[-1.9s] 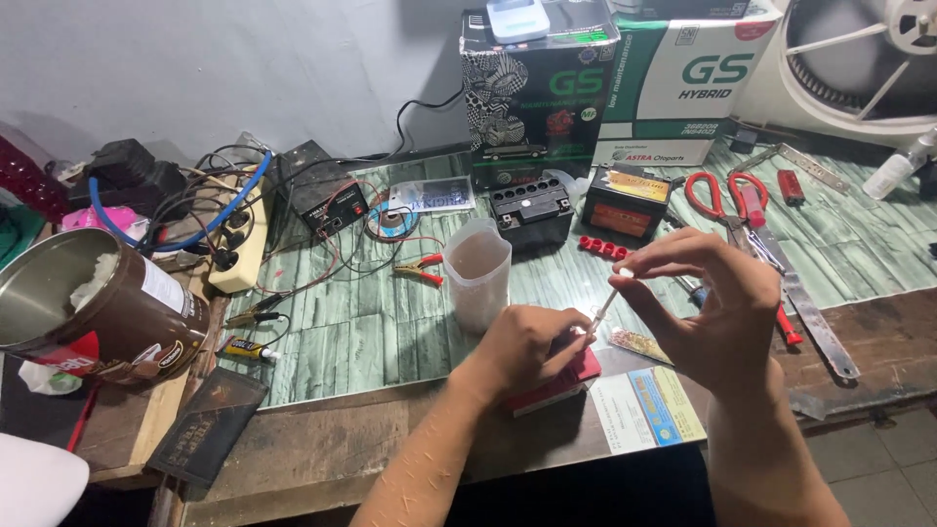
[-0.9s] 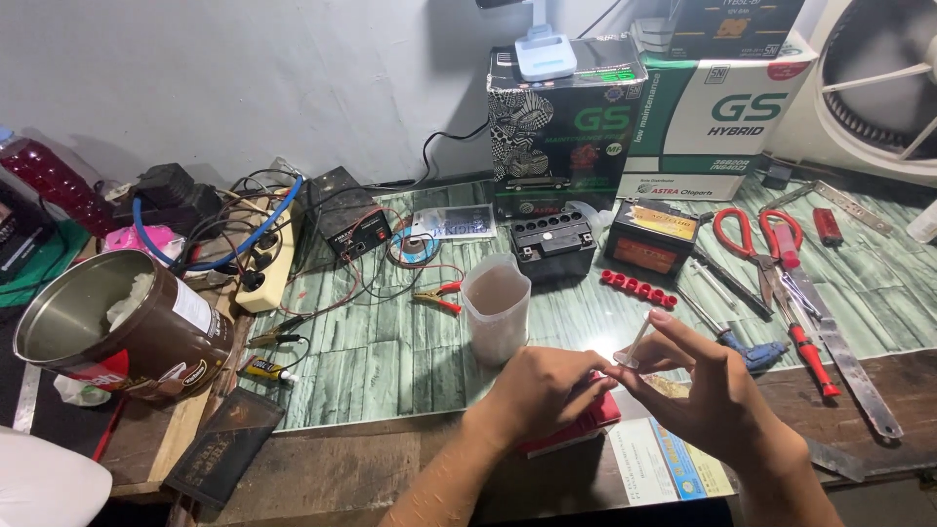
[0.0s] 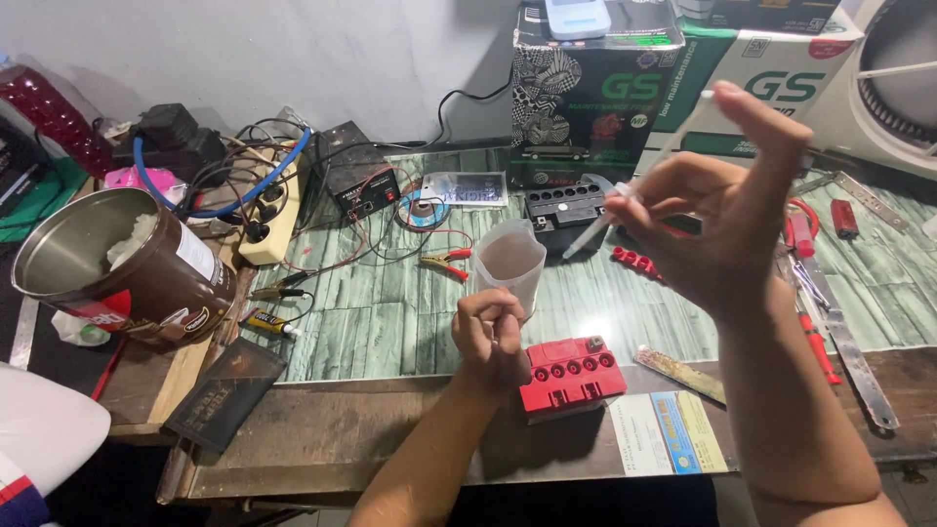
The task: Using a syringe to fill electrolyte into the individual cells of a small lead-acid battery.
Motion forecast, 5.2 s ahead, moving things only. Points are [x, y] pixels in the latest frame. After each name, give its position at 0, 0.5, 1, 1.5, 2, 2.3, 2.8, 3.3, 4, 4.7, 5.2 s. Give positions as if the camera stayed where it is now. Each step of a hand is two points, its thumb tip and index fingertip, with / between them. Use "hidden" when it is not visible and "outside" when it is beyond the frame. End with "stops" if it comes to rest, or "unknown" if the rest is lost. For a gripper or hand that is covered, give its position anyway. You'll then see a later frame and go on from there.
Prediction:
thin clear plastic syringe: [615, 205] [544, 199] [551, 192] [557, 201] [659, 256] [658, 319] [636, 323] [624, 331] [619, 338] [627, 342] [590, 293]
left hand: [508, 321]/[507, 303] [493, 309]/[489, 293] [505, 280]/[462, 243] [481, 274]/[451, 239] [470, 307]/[436, 264] [530, 348]/[502, 306] [542, 337]/[523, 304] [646, 310]/[642, 280] [625, 315]/[636, 308] [613, 291]/[706, 266] [622, 292]/[692, 271]
right hand: [607, 201]/[716, 113] [539, 196]/[597, 139] [547, 189]/[592, 146] [561, 185]/[579, 189] [662, 233]/[688, 208] [657, 305]/[681, 284] [633, 315]/[652, 294] [631, 319]/[648, 297] [629, 327]/[632, 326] [646, 332]/[657, 337] [637, 336]/[652, 340]

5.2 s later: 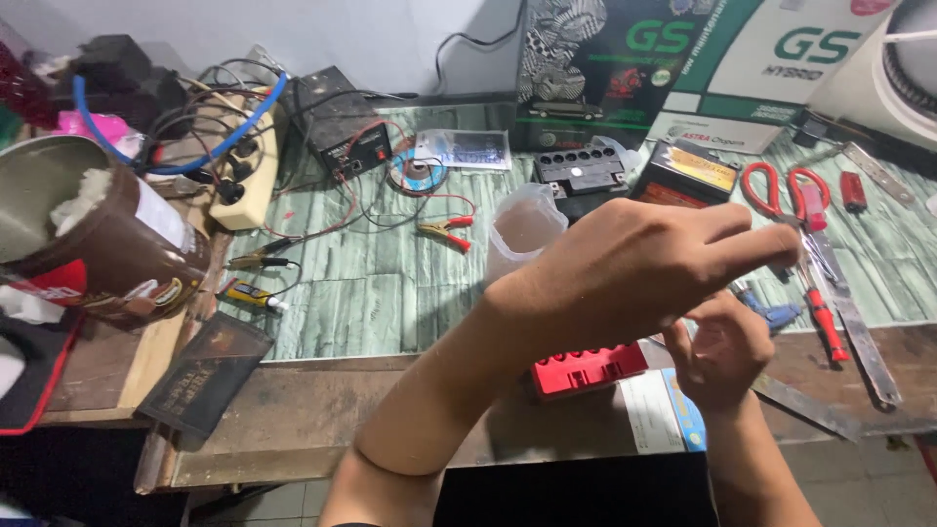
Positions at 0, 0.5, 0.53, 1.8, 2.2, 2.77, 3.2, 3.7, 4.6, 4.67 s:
thin clear plastic syringe: [638, 274] [601, 195] [588, 192] [570, 153] [578, 164] [707, 192] [742, 258] [690, 298] [653, 324] [655, 318]
left hand: [670, 272]/[770, 253] [606, 155]/[687, 75] [596, 145]/[672, 63] [554, 98]/[582, 87] [596, 99]/[583, 118] [648, 222]/[627, 184] [664, 242]/[643, 216] [672, 243]/[657, 219] [627, 283]/[645, 267] [626, 289]/[640, 279]
right hand: [668, 317]/[682, 321] [607, 167]/[631, 154] [593, 166]/[618, 159] [571, 131]/[580, 134] [582, 140]/[593, 146] [705, 178]/[729, 135] [736, 253]/[766, 235] [690, 298]/[719, 277] [651, 332]/[690, 288] [648, 328]/[692, 281]

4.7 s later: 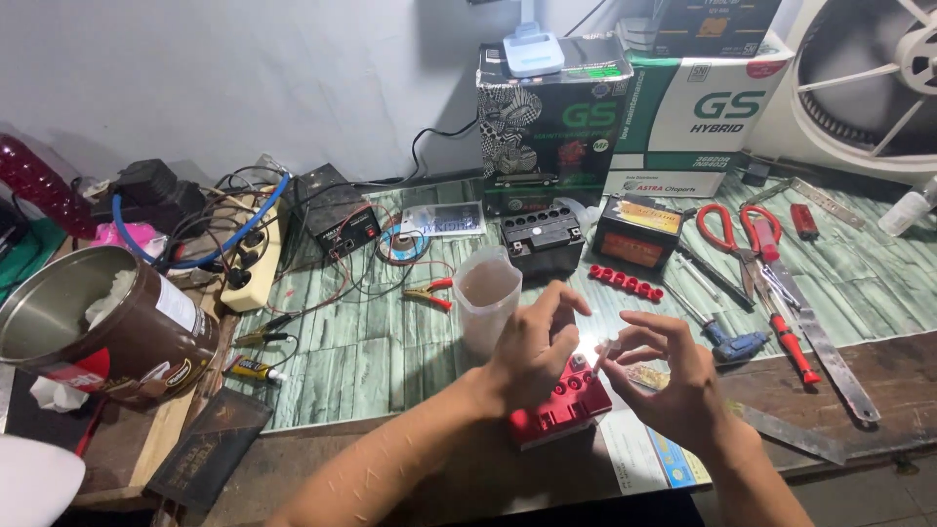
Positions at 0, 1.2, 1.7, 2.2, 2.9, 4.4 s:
left hand: [569, 332]/[582, 322] [607, 362]/[613, 331] [604, 357]/[600, 349] [599, 359]/[588, 358] [604, 358]/[587, 360] [606, 363]/[582, 364]
right hand: [600, 368]/[625, 319] [589, 340]/[600, 349] [601, 353]/[599, 359] [601, 349]/[613, 342] [613, 336]/[628, 326] [619, 316]/[630, 304]

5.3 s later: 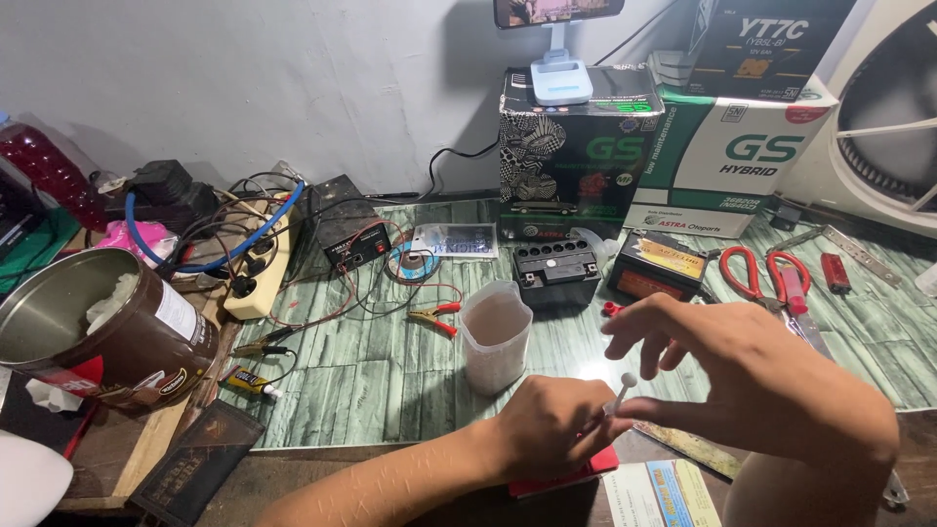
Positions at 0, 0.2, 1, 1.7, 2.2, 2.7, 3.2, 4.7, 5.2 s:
thin clear plastic syringe: [615, 404] [614, 400] [639, 252] [546, 271] [539, 280] [573, 263] [859, 337] [622, 417] [628, 421]
left hand: [623, 423]/[595, 424] [625, 423]/[611, 404] [640, 488]/[607, 456] [642, 473]/[602, 453] [647, 476]/[600, 458] [638, 464]/[611, 441] [602, 420]/[595, 411] [591, 401]/[605, 401] [617, 432]/[627, 406]
right hand: [623, 420]/[613, 343] [606, 427]/[610, 382] [642, 259]/[752, 141] [556, 264]/[595, 212] [540, 271]/[551, 238] [585, 243]/[600, 216] [868, 342]/[845, 316] [620, 416]/[645, 400] [640, 417]/[645, 413]

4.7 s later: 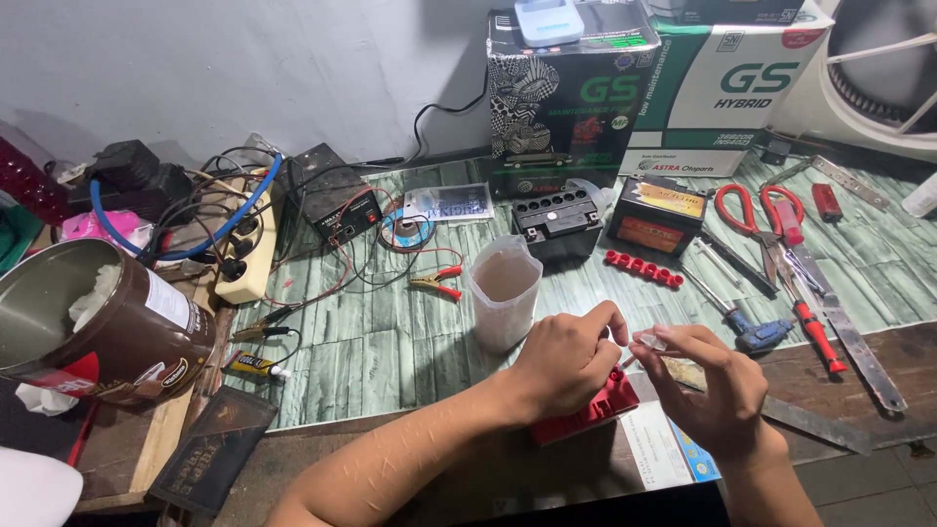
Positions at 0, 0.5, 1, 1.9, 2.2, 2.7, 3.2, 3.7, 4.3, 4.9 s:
left hand: [603, 343]/[617, 341] [635, 367]/[641, 342] [644, 367]/[650, 349] [643, 362]/[639, 354] [641, 360]/[634, 356] [644, 360]/[630, 359] [645, 362]/[624, 363] [644, 358]/[627, 361] [649, 364]/[635, 363] [650, 370]/[630, 365]
right hand: [635, 352]/[661, 333] [658, 350]/[663, 345] [652, 360]/[656, 349] [653, 349]/[679, 328] [655, 348]/[681, 329] [656, 344]/[686, 329] [662, 349]/[700, 332] [667, 336]/[708, 314] [680, 331]/[725, 311] [672, 353]/[700, 315]

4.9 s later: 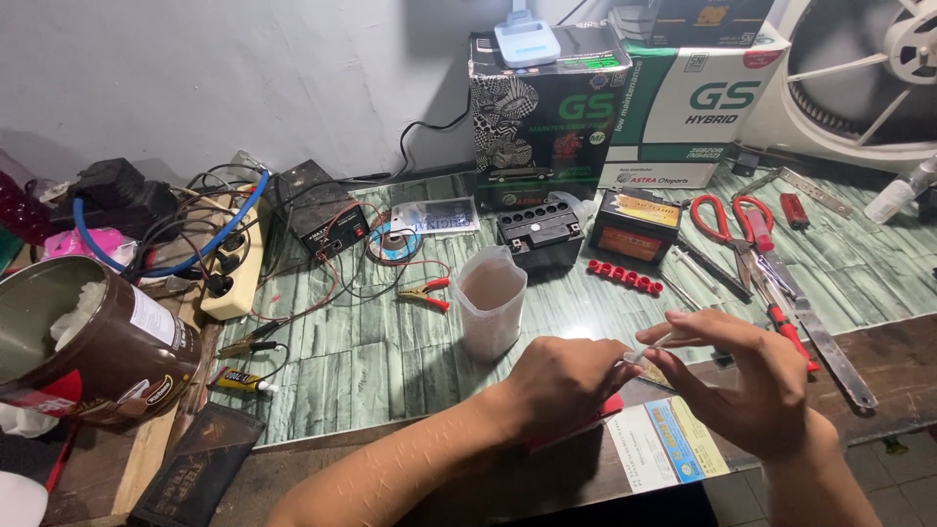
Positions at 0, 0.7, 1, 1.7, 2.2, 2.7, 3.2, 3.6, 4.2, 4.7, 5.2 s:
thin clear plastic syringe: [631, 359] [630, 362] [660, 335] [610, 238] [646, 166] [601, 171] [526, 210] [524, 212] [522, 217] [524, 217] [595, 178]
left hand: [631, 374]/[613, 370] [633, 376]/[617, 367] [619, 375]/[599, 336] [629, 406]/[618, 418] [627, 403]/[614, 411] [629, 397]/[615, 407] [631, 400]/[652, 393] [631, 400]/[644, 395] [628, 400]/[634, 397] [629, 404]/[632, 400] [630, 392]/[624, 398]
right hand: [650, 355]/[674, 318] [640, 377]/[666, 327] [678, 339]/[732, 294] [602, 243]/[722, 134] [656, 151]/[796, 15] [597, 168]/[695, 57] [527, 208]/[578, 117] [527, 208]/[559, 145] [527, 208]/[547, 168] [535, 198]/[541, 187] [616, 149]/[633, 134]

